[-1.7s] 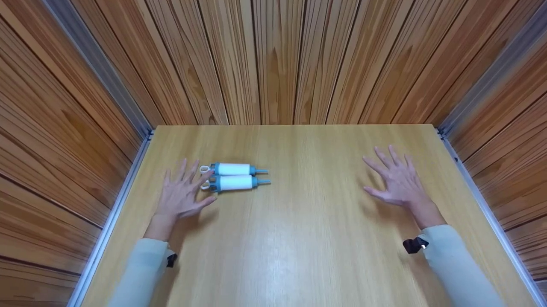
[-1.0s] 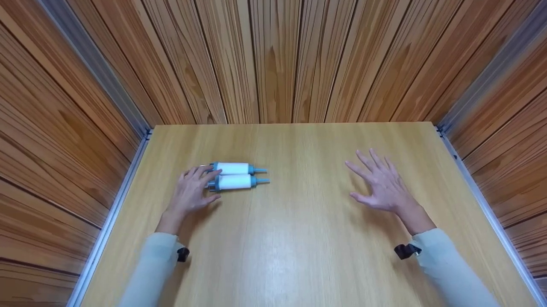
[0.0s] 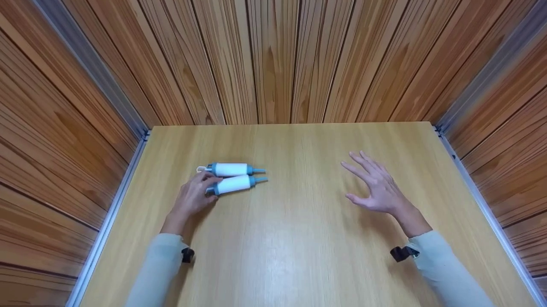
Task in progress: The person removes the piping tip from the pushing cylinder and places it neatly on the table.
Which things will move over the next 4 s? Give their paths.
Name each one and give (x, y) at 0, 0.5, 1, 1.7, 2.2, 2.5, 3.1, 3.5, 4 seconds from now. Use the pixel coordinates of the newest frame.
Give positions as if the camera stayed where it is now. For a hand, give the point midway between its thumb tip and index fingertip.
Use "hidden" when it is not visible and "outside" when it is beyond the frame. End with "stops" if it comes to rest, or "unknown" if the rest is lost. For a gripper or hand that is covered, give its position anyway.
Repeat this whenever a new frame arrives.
white and blue piping syringe cylinder: (231, 185) (231, 187) (231, 186) (236, 185) (246, 182) (252, 180) (262, 177) (271, 174) (278, 173)
narrow blue piping tip: (262, 179) (263, 185) (262, 184) (269, 183) (282, 181) (289, 180) (299, 176) (310, 173) (318, 173)
blue screw-on collar: (252, 181) (253, 185) (253, 184) (260, 183) (271, 181) (277, 179) (288, 176) (298, 173) (305, 173)
left hand: (224, 189) (224, 191) (224, 189) (230, 188) (239, 185) (246, 183) (255, 180) (264, 177) (271, 176)
right hand: (348, 180) (351, 179) (352, 177) (346, 178) (341, 179) (337, 180) (330, 180) (324, 178) (318, 175)

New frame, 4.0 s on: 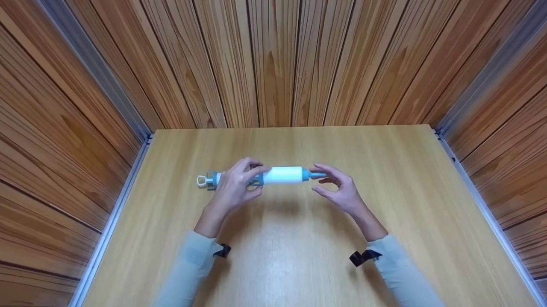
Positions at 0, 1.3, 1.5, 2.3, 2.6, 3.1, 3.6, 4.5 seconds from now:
white and blue piping syringe cylinder: (279, 175) (289, 180) (289, 182) (289, 186) stops
narrow blue piping tip: (318, 175) (329, 180) (329, 181) (331, 186) stops
blue screw-on collar: (305, 175) (317, 179) (317, 181) (318, 185) stops
left hand: (272, 178) (283, 186) (285, 186) stops
right hand: (318, 177) (320, 182) stops

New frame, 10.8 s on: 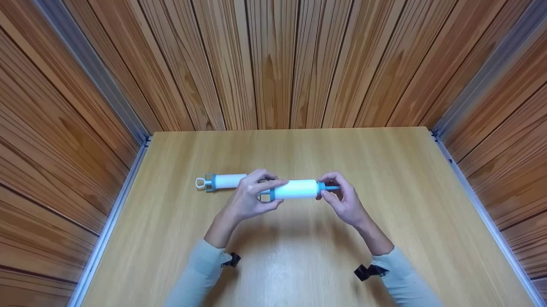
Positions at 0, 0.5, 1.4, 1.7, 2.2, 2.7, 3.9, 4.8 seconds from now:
white and blue piping syringe cylinder: (291, 189) (292, 190) (292, 189) (291, 189) (291, 189) (289, 189) (285, 190) (270, 197)
left hand: (289, 192) (290, 192) (289, 191) (288, 192) (289, 192) (287, 191) (283, 191) (268, 197)

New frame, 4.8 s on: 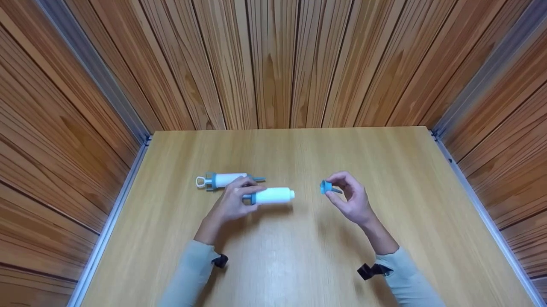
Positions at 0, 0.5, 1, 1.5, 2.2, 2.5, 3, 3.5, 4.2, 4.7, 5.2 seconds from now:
white and blue piping syringe cylinder: (270, 196) (265, 199) (261, 200) stops
narrow blue piping tip: (337, 190) (336, 191) (335, 191) (336, 191) (336, 192) (337, 186) (333, 188) (332, 186) (322, 190) (317, 193) (312, 194)
blue screw-on collar: (326, 187) (325, 187) (324, 188) (324, 188) (325, 188) (325, 182) (322, 185) (321, 184) (313, 186) (307, 190) (302, 191)
left hand: (268, 196) (263, 199) (260, 201) (257, 203) (256, 203) (257, 202) (258, 199) (263, 193) (277, 189) (288, 190) (296, 192)
right hand: (331, 188) (330, 188) (330, 189) (329, 189) (330, 189) (331, 184) (326, 185) (324, 186) (316, 189) (310, 191) (306, 193)

